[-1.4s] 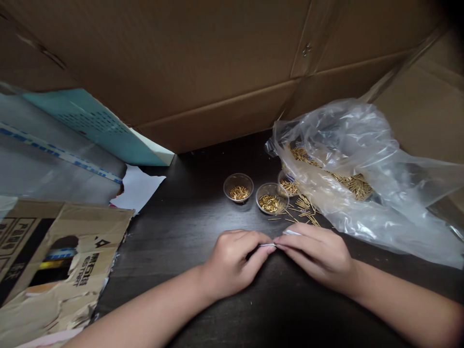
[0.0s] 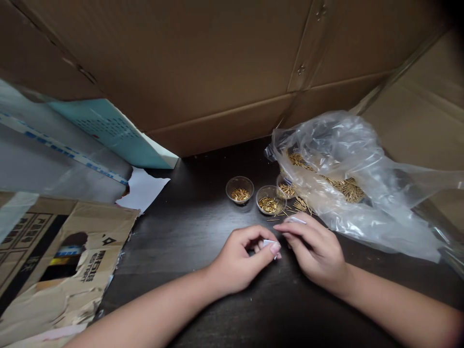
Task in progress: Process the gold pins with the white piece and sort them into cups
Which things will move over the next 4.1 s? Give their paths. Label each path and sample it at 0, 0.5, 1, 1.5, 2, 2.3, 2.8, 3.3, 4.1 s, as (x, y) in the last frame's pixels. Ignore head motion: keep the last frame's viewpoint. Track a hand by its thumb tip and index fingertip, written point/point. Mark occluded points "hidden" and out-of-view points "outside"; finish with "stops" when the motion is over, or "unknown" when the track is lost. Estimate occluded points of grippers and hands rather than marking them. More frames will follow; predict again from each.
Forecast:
small white paper piece: (269, 243) (268, 243) (263, 233) (265, 233) (266, 239) (265, 238) (250, 224) (251, 223) (258, 233)
small white paper piece: (296, 220) (294, 224) (298, 222) (301, 226) (302, 233) (300, 231) (278, 222) (278, 239) (272, 239)
thin gold pin: hidden hidden (274, 236) (275, 238) (275, 243) (275, 245) hidden hidden hidden
left hand: (281, 246)/(278, 251) (283, 247)/(277, 248) (274, 232)/(271, 236) (275, 235)/(273, 238) (275, 239)/(273, 244) (276, 239)/(273, 244) (260, 222)/(260, 227) (261, 223)/(260, 228) (274, 237)/(269, 242)
right hand: (288, 233)/(275, 228) (283, 236)/(272, 232) (279, 237)/(278, 239) (281, 240)/(278, 240) (281, 244)/(277, 242) (282, 246)/(276, 242) (279, 237)/(265, 231) (281, 245)/(268, 226) (278, 243)/(271, 240)

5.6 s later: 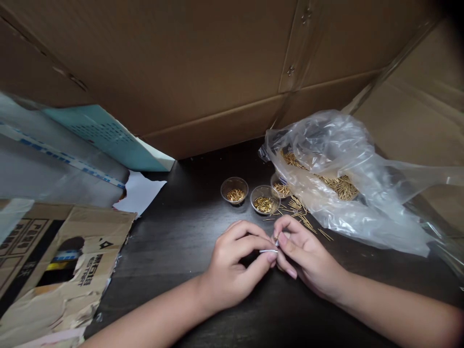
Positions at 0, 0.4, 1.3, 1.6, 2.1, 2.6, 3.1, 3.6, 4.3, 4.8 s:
small white paper piece: (268, 251) (268, 250) (277, 250) (278, 249) (277, 245) (279, 246) (279, 248) (280, 251) (278, 247) (279, 254)
small white paper piece: (276, 242) (276, 233) (280, 236) (277, 236) (281, 237) hidden hidden hidden hidden (298, 234)
left hand: (273, 253)/(277, 253) (273, 252)/(277, 251) (277, 252)/(284, 248) (279, 251)/(287, 249) (268, 261)/(282, 252) (270, 266)/(285, 253) (270, 268)/(285, 252) (273, 266)/(283, 256) (272, 261)/(281, 251) (273, 259)/(286, 252)
right hand: (277, 233)/(276, 239) (276, 227)/(276, 230) (281, 229)/(282, 230) (281, 235)/(282, 236) (289, 238)/(278, 239) (295, 250)/(278, 248) (300, 258)/(283, 256) (296, 255)/(286, 257) (301, 257)/(283, 254) (305, 245)/(280, 235)

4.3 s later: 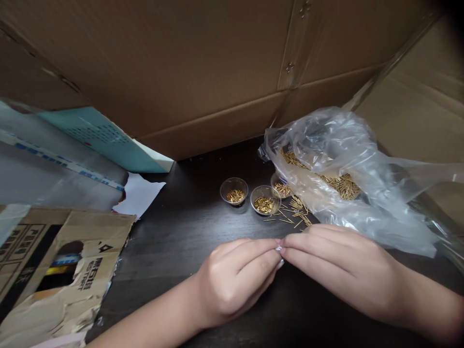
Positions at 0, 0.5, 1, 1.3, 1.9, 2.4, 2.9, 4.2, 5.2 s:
small white paper piece: (279, 249) (280, 257) (285, 258) (286, 260) (272, 260) (263, 246) (263, 244) (260, 237) (260, 240)
small white paper piece: hidden (299, 236) hidden hidden hidden (274, 240) (274, 231) (271, 230) (276, 237)
left hand: (273, 264)/(283, 254) (274, 262)/(287, 255) (284, 273)/(298, 271) (285, 274)/(300, 272) (282, 264)/(290, 267) (275, 249)/(278, 251) (272, 245)/(277, 245) (267, 239)/(273, 239) (267, 240)/(272, 242)
right hand: (303, 260)/(284, 258) (307, 248)/(281, 238) (299, 247)/(290, 249) (299, 253)/(288, 259) (295, 259)/(275, 253) (273, 256)/(268, 236) (277, 234)/(268, 220) (278, 234)/(269, 227) (276, 241)/(270, 228)

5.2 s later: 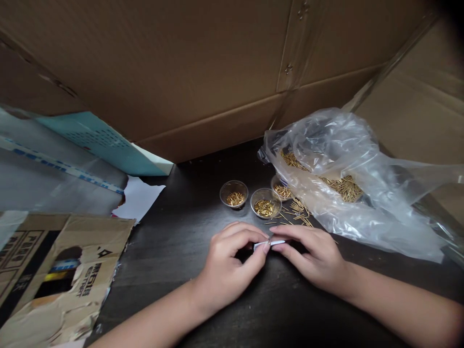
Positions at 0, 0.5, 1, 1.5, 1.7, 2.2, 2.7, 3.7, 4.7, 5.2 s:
small white paper piece: (260, 245) (257, 247) (259, 247) (258, 246) (259, 244) (263, 244) (264, 244) (267, 245) (269, 253) (268, 253)
thin gold pin: hidden hidden hidden (268, 240) (270, 241) (271, 242) (272, 240) (271, 244) (274, 249) (275, 249)
left hand: (267, 245)/(273, 247) (266, 244)/(270, 250) (268, 247)/(271, 250) (266, 245)/(268, 249) (267, 245)/(271, 246) (267, 242)/(271, 246) (270, 242)/(272, 249) (269, 247)/(272, 251) (271, 252)/(274, 256) (272, 254)/(274, 258)
right hand: (277, 246)/(271, 233) (279, 250)/(270, 231) (281, 246)/(271, 230) (277, 245)/(267, 243) (277, 246)/(271, 249) (278, 241)/(273, 246) (279, 241)/(274, 246) (281, 251)/(272, 252) (281, 251)/(276, 258) (281, 253)/(276, 258)

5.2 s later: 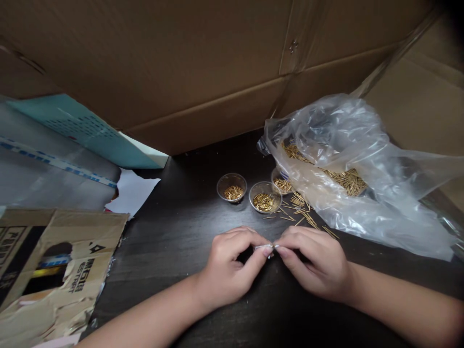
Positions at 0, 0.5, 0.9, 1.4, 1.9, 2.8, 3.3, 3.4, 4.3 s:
small white paper piece: (266, 249) (267, 252) (267, 250) (267, 250) (269, 252) (271, 253) (261, 244) (259, 243) (241, 228)
left hand: (271, 250)/(273, 255) (272, 253)/(274, 258) (272, 251)/(273, 256) (272, 248)/(273, 254) (265, 254)/(276, 255) (263, 258)/(278, 258) (265, 249)/(274, 242) (264, 250)/(273, 244) (238, 223)/(246, 217)
right hand: (280, 249)/(275, 255) (282, 252)/(278, 257) (282, 251)/(277, 256) (280, 249)/(275, 255) (283, 256)/(272, 259) (282, 256)/(271, 262) (278, 242)/(272, 248) stops

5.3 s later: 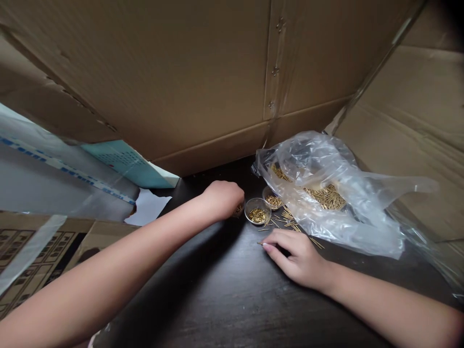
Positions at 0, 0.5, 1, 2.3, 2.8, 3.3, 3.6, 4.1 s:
small white paper piece: hidden hidden hidden (244, 255) (246, 253) (244, 249) (244, 247) (247, 238)
small white paper piece: hidden hidden (271, 243) (274, 248) (273, 245) (276, 244) (272, 244) (281, 238)
thin gold pin: (260, 243) (261, 241) (262, 241) (270, 249) (271, 245) (268, 245) (267, 242) (274, 234)
left hand: (233, 205)/(235, 210) (234, 207)/(236, 210) (237, 204)/(234, 210) (268, 251)/(270, 256) (270, 247)/(271, 253) (268, 240)/(265, 254) (265, 238)/(263, 251) (255, 235)/(260, 237)
right hand: (267, 247)/(264, 250) (267, 244)/(263, 248) (268, 244)/(266, 249) (273, 250)/(267, 250) (272, 248)/(264, 245) (270, 245)/(267, 247) (267, 248)/(263, 242) (275, 237)/(274, 236)

